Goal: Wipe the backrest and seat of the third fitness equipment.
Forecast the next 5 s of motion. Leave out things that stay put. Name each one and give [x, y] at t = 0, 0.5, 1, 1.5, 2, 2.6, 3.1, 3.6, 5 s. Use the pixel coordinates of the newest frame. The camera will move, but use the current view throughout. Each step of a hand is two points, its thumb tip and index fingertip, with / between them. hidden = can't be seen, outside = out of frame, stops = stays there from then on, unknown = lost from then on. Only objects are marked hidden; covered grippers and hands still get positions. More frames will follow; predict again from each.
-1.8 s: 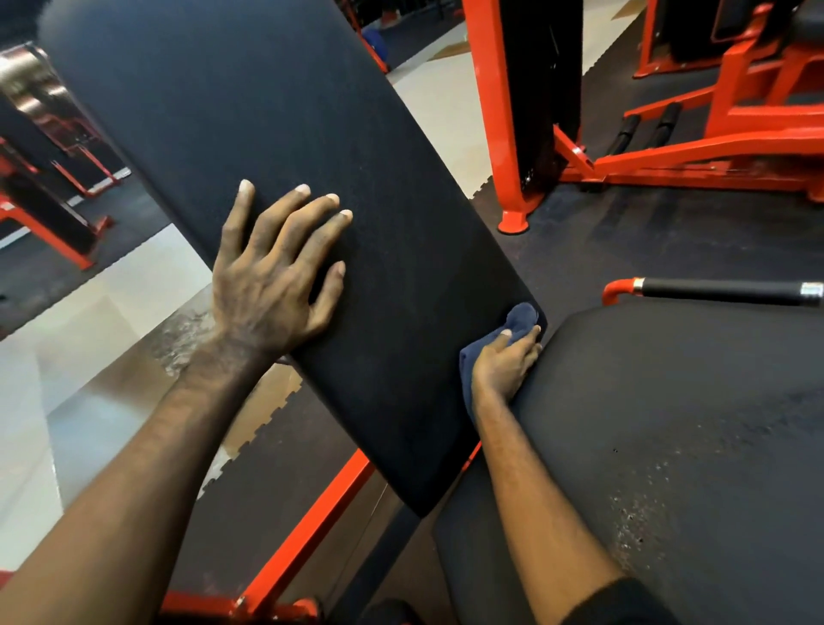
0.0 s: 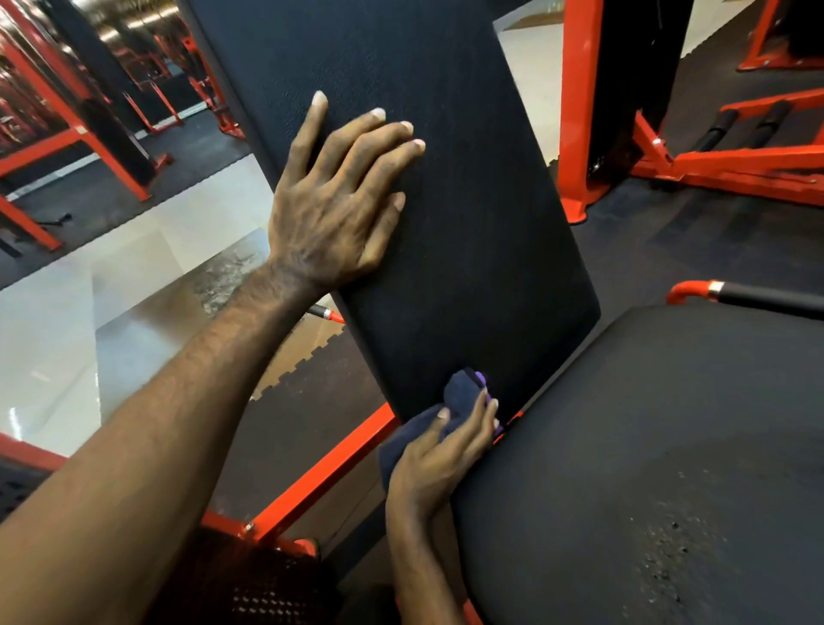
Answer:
navy and purple cleaning cloth: hidden [456, 247] [560, 203] [536, 123] [500, 41] outside outside outside [375, 226]
left hand: [391, 186]/[399, 132] [389, 160]/[397, 111] [327, 48]/outside [289, 34]/outside [304, 43]/outside [290, 36]/outside [290, 35]/outside [273, 34]/outside [260, 98]/[192, 36]

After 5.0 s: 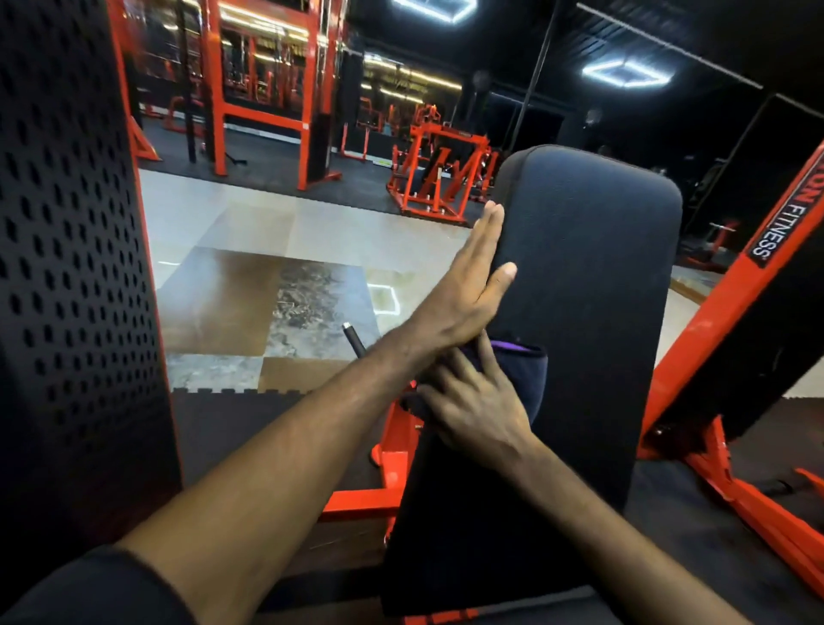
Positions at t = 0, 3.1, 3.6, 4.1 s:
navy and purple cleaning cloth: [509, 380] [635, 535] [616, 544] [591, 556]
left hand: [508, 267]/[496, 213] [497, 321]/[462, 278] unknown
right hand: [431, 387]/[435, 372] [665, 532]/[654, 536] unknown

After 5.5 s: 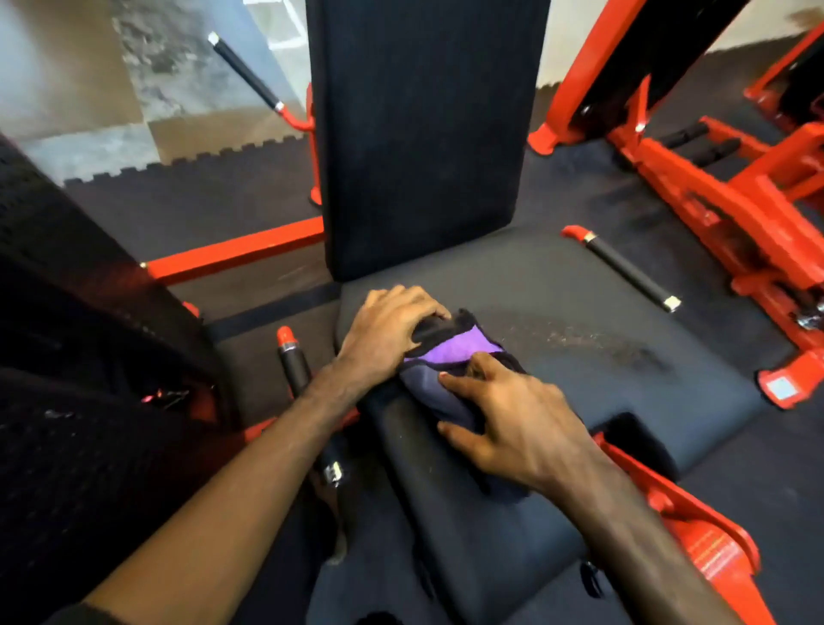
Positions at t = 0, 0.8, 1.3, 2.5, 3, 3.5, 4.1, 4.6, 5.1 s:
navy and purple cleaning cloth: [461, 380] [475, 423] [498, 462] [548, 441] [468, 454] [424, 386] [409, 334] [387, 301] [395, 302]
left hand: [443, 335]/[445, 318] [371, 305]/[356, 285] [371, 304]/[355, 284] [369, 306]/[352, 285] [369, 305]/[354, 283] [355, 311]/[348, 289] [319, 328]/[299, 319] [319, 322]/[302, 322] [326, 318]/[304, 324]
right hand: [438, 429]/[437, 380] [422, 438]/[426, 389] [447, 467]/[453, 417] [505, 440]/[523, 401] [409, 472]/[411, 419] [377, 407]/[382, 368] [367, 356]/[375, 321] [344, 308]/[352, 280] [352, 310]/[359, 278]

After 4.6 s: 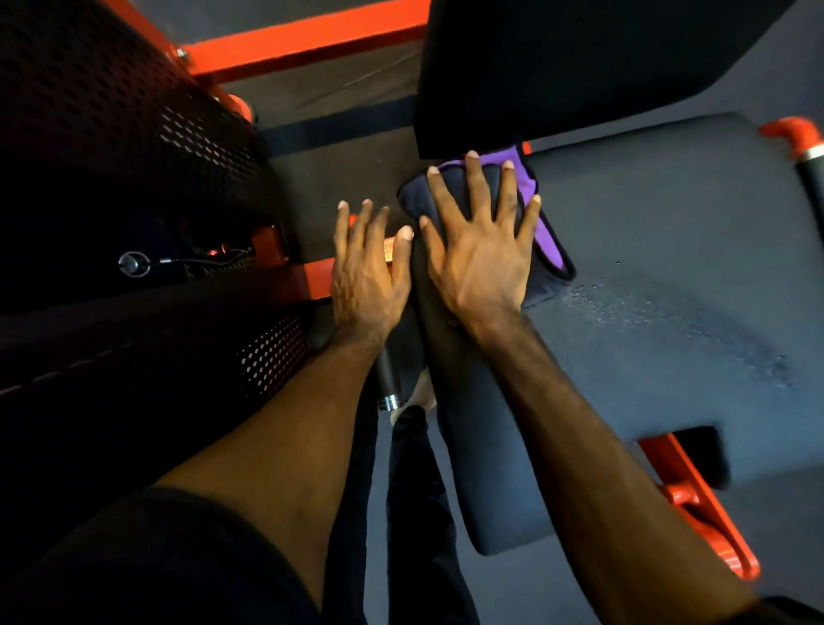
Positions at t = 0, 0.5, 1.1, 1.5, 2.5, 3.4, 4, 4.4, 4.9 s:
navy and purple cleaning cloth: [487, 222] [496, 229] [523, 210] [557, 279] [611, 299] [622, 328] [631, 406] [659, 395] [663, 392]
left hand: [397, 230]/[375, 213] [405, 228]/[377, 214] [420, 238]/[401, 205] [430, 245]/[405, 208] [426, 244]/[400, 215] [482, 253]/[464, 198] [476, 252]/[463, 204] stops
right hand: [430, 223]/[447, 176] [440, 229]/[457, 179] [471, 207]/[488, 155] [512, 262]/[533, 211] [563, 312]/[589, 264] [573, 329]/[600, 285] [586, 418]/[614, 376] [615, 401]/[650, 359] [622, 400]/[661, 361]

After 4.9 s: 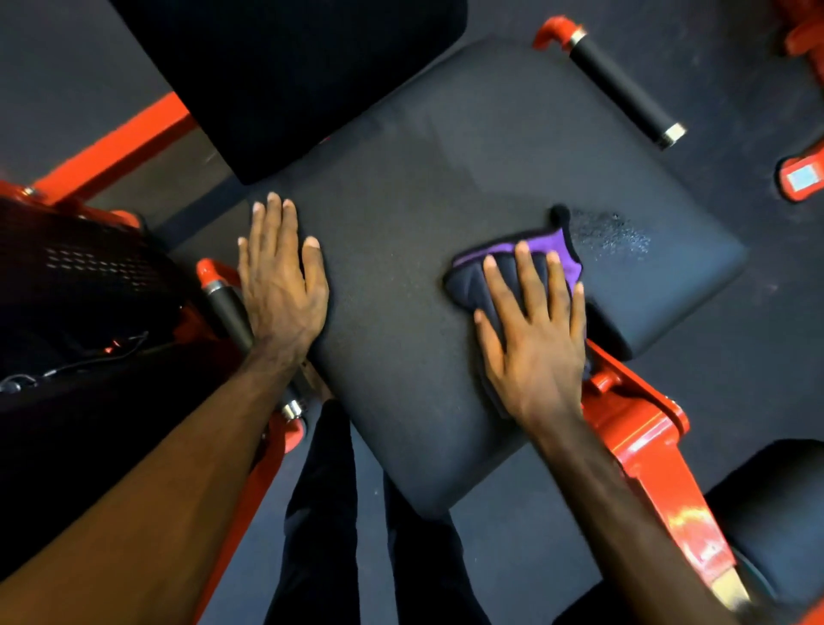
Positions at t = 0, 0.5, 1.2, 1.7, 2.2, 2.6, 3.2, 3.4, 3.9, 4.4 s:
navy and purple cleaning cloth: [518, 290] [532, 284] [573, 252] [645, 293] [681, 293] [688, 285] [719, 253] [682, 273] [674, 212] [632, 167]
left hand: [303, 242]/[278, 205] [305, 242]/[281, 206] [490, 274]/[483, 224] [541, 306]/[528, 243] [548, 307]/[527, 247] [549, 307]/[529, 247] [548, 307]/[530, 247] [548, 306]/[529, 246] [547, 282]/[524, 213] [487, 199]/[443, 153]
right hand: [487, 313]/[504, 263] [497, 306]/[516, 258] [529, 260]/[555, 214] [601, 300]/[645, 265] [702, 275]/[744, 288] [721, 259]/[755, 267] [719, 237]/[761, 227] [655, 254]/[693, 226] [631, 182]/[655, 145] [581, 148]/[600, 105]

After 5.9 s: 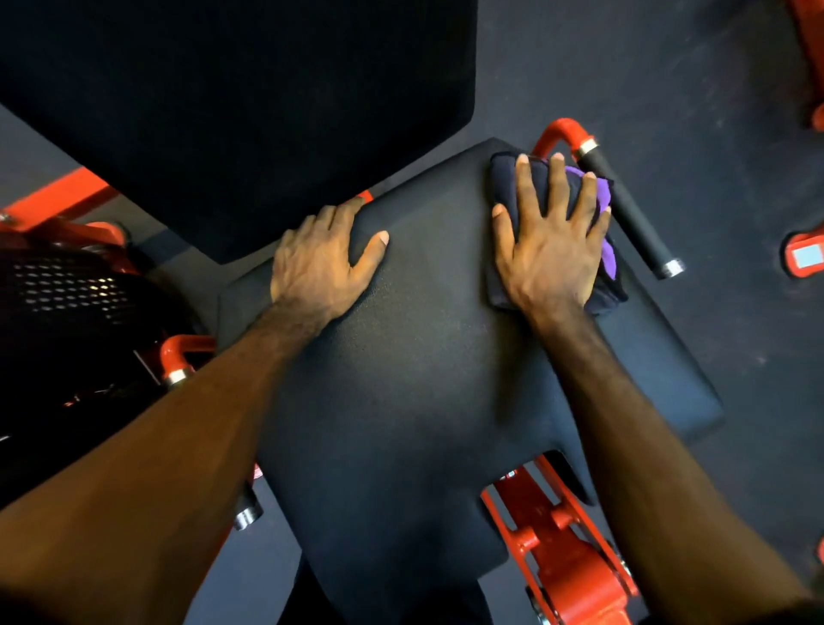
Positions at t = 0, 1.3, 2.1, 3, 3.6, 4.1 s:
navy and purple cleaning cloth: [554, 229] [459, 200] [522, 182] [527, 177] [424, 221] [367, 245]
left hand: [379, 234]/[352, 203] [355, 232]/[349, 210] [356, 230]/[348, 210] [355, 233]/[348, 212] [338, 234]/[332, 224] [245, 268]/[261, 284]
right hand: [502, 211]/[533, 166] [398, 191]/[415, 171] [478, 160]/[493, 139] [475, 129]/[495, 145] [343, 202]/[374, 206] [279, 234]/[318, 242]

